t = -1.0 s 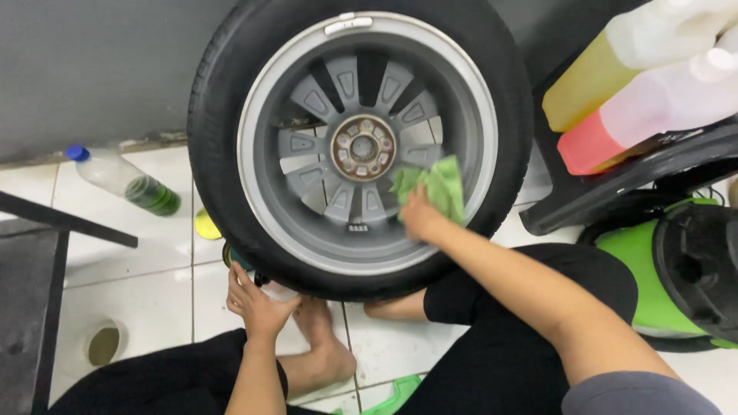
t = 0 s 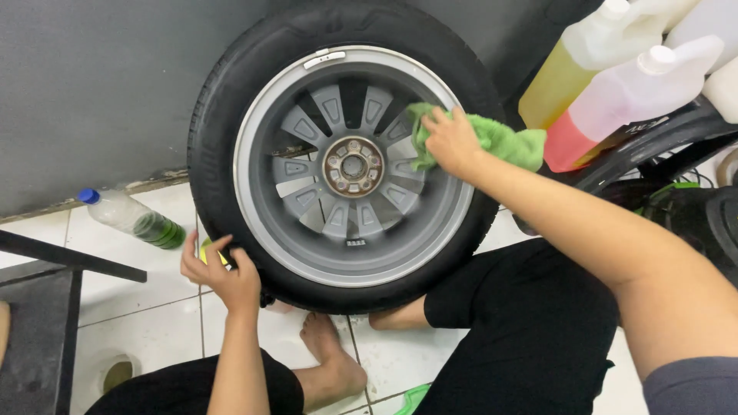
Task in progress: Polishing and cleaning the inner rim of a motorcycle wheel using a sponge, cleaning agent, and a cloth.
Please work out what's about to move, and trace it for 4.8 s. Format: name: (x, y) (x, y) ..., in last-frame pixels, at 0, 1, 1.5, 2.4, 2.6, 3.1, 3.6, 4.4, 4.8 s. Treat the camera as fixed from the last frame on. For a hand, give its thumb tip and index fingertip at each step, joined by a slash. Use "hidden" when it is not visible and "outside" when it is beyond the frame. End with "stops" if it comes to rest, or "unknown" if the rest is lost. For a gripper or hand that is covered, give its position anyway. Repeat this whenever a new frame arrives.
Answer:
green microfiber cloth: (475, 138) (280, 90) (258, 237) (260, 210) (344, 259) (286, 242) (440, 212) (435, 111) (411, 71)
left hand: (236, 250)/(234, 241) (208, 114)/(189, 129) (207, 110)/(187, 124) (206, 151)/(180, 169) (206, 154)/(182, 170) (219, 183)/(183, 173) (216, 182)/(185, 181) (219, 195)/(183, 178) (219, 197)/(189, 182)
right hand: (438, 140)/(435, 139) (262, 101)/(267, 76) (248, 268)/(239, 245) (254, 190)/(265, 148) (329, 256)/(316, 239) (269, 238)/(261, 203) (412, 221)/(411, 210) (420, 134)/(409, 123) (426, 114)/(407, 88)

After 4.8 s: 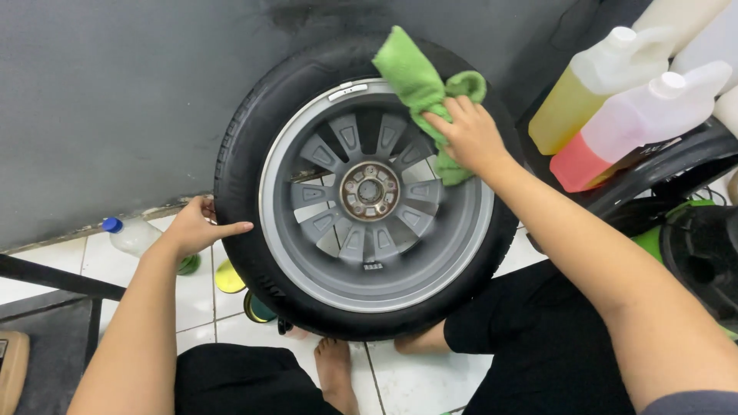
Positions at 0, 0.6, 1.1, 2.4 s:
green microfiber cloth: (431, 101) (458, 156) (439, 127) (285, 258)
left hand: (246, 227)/(215, 212) (249, 224)/(219, 224) (253, 220)/(221, 220) (253, 229)/(220, 230)
right hand: (446, 141)/(428, 118) (446, 142)/(447, 131) (442, 131)/(424, 103) (271, 199)/(286, 184)

